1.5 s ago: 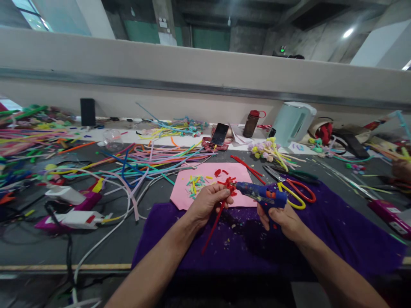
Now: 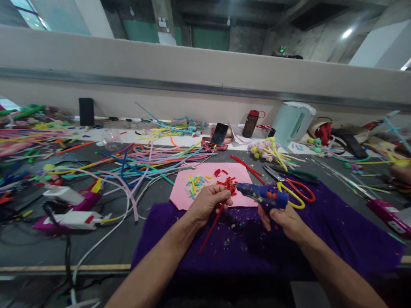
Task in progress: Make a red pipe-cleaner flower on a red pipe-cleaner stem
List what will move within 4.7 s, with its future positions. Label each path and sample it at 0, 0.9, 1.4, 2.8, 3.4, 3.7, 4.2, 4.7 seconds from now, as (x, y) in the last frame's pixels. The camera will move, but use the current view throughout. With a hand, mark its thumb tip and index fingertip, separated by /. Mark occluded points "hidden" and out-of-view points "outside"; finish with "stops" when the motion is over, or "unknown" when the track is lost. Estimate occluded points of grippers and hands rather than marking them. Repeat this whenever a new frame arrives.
red pipe-cleaner stem with flower bud: (215, 222) (215, 225) (213, 225) (206, 224) (205, 223) (205, 223) (205, 222) (215, 213)
blue hot glue gun: (265, 196) (249, 212) stops
left hand: (232, 192)/(229, 199) (234, 195)/(232, 205) (232, 193)/(231, 202) (234, 201)/(236, 207) (232, 198)/(236, 205) (232, 198)/(235, 207) (233, 197)/(236, 206) (224, 185)/(229, 190)
right hand: (268, 212)/(265, 226) (249, 202)/(244, 200) (239, 191)/(236, 193) (244, 195)/(241, 196) (248, 188)/(239, 182) (241, 200)/(232, 194) (242, 199)/(233, 191) (242, 188)/(243, 191)

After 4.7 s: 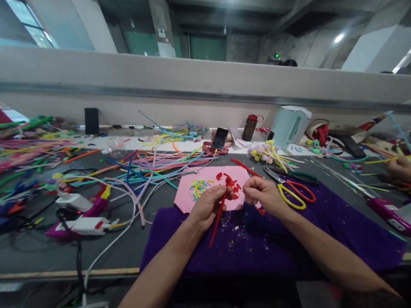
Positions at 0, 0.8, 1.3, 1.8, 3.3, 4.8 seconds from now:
red pipe-cleaner stem with flower bud: (219, 215) (229, 217) (240, 223) (215, 208) (226, 218) (222, 218)
blue hot glue gun: (253, 210) (253, 210) (253, 210) (253, 210) (265, 187) (260, 194)
left hand: (227, 188)/(232, 192) (226, 189)/(231, 190) (230, 192)/(229, 194) (217, 182)/(216, 183) (224, 186)/(224, 191) (232, 192)/(225, 196)
right hand: (244, 190)/(245, 193) (224, 202)/(230, 212) (232, 209)/(232, 219) (244, 184)/(242, 188) (273, 201)/(257, 198) (262, 206)/(254, 212)

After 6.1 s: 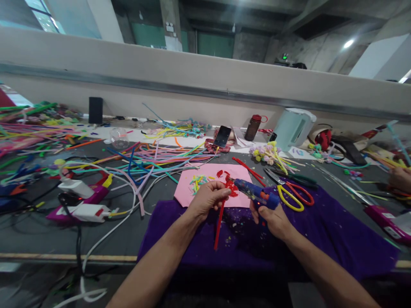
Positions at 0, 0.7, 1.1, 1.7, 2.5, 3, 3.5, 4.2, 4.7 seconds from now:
red pipe-cleaner stem with flower bud: (220, 215) (219, 210) (213, 201) stops
blue hot glue gun: (259, 193) (267, 196) (254, 206) (252, 211) stops
left hand: (232, 190)/(225, 193) (227, 186)/(222, 190) (217, 176)/(215, 180) stops
right hand: (257, 208)/(254, 215) (264, 209)/(256, 210) (258, 213)/(261, 206) (228, 178)/(225, 180) (229, 170)/(226, 171) (234, 174)/(232, 176) (227, 170)/(223, 169) (231, 169)/(231, 170) (228, 177)/(224, 178)

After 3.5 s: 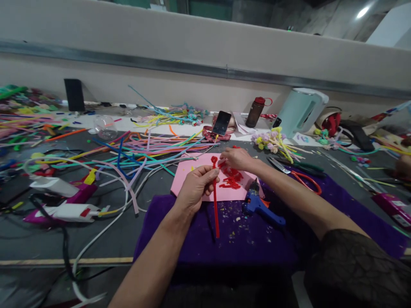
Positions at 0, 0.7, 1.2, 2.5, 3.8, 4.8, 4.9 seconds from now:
red pipe-cleaner stem with flower bud: (215, 198) (213, 196) (214, 197) (223, 206) (221, 209) (207, 214) (207, 214)
small red pipe-cleaner petal: hidden hidden (222, 169) (230, 177) (230, 176) (235, 172) (235, 172)
left hand: (219, 170)/(218, 174) (217, 168)/(215, 173) (218, 169)/(216, 174) (229, 177)/(226, 183) (230, 178)/(225, 187) (232, 184)/(227, 193) (232, 185)/(226, 193)
right hand: (228, 160)/(223, 160) (232, 159)/(232, 160) (229, 168)/(225, 169) (234, 181)/(231, 180) (233, 176)/(234, 178) (238, 173)/(237, 175) (238, 173)/(237, 175)

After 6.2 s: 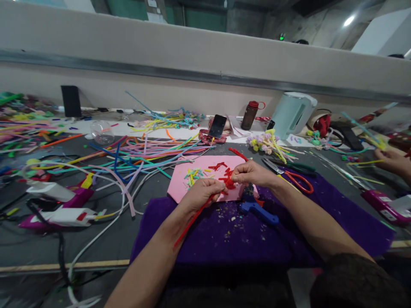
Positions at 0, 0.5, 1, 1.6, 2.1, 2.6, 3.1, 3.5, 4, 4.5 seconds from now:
red pipe-cleaner stem with flower bud: (200, 211) (199, 208) (199, 208) (199, 209) (209, 196) (206, 196) (212, 200) (211, 195) (225, 196) (226, 201)
left hand: (226, 185)/(227, 193) (224, 181)/(225, 189) (225, 182)/(226, 190) (224, 182)/(226, 190) (214, 173)/(219, 175) (209, 169)/(213, 175) (218, 173)/(222, 179) (213, 170)/(216, 174) (219, 174)/(222, 173) (216, 174)/(218, 173)
right hand: (234, 181)/(237, 183) (236, 173)/(241, 181) (231, 192)/(221, 177) (229, 189)/(226, 183) (230, 169)/(228, 173) (232, 167)/(232, 172) (224, 175)/(221, 171) (243, 153)/(243, 160) (220, 180)/(221, 188) (217, 185)/(221, 192)

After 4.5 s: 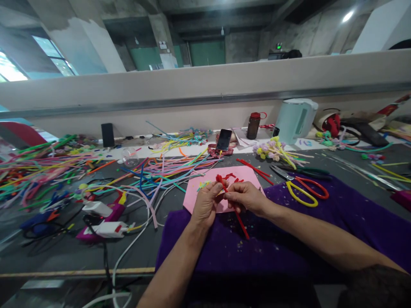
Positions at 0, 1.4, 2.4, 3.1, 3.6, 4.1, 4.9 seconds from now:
red pipe-cleaner stem with flower bud: (234, 209) (229, 214) (227, 215) (232, 213) (237, 211) (223, 219) (218, 216)
left hand: (223, 185)/(225, 184) (235, 194)/(236, 194) (235, 195)/(235, 197) (225, 190)/(228, 187) (227, 186)/(227, 187) (223, 184)/(227, 186) (228, 186)/(229, 188)
right hand: (225, 195)/(229, 202) (236, 186)/(232, 185) (235, 188)/(232, 190) (227, 203)/(227, 207) (228, 198)/(234, 202) (230, 194)/(234, 201) (236, 183)/(232, 180)

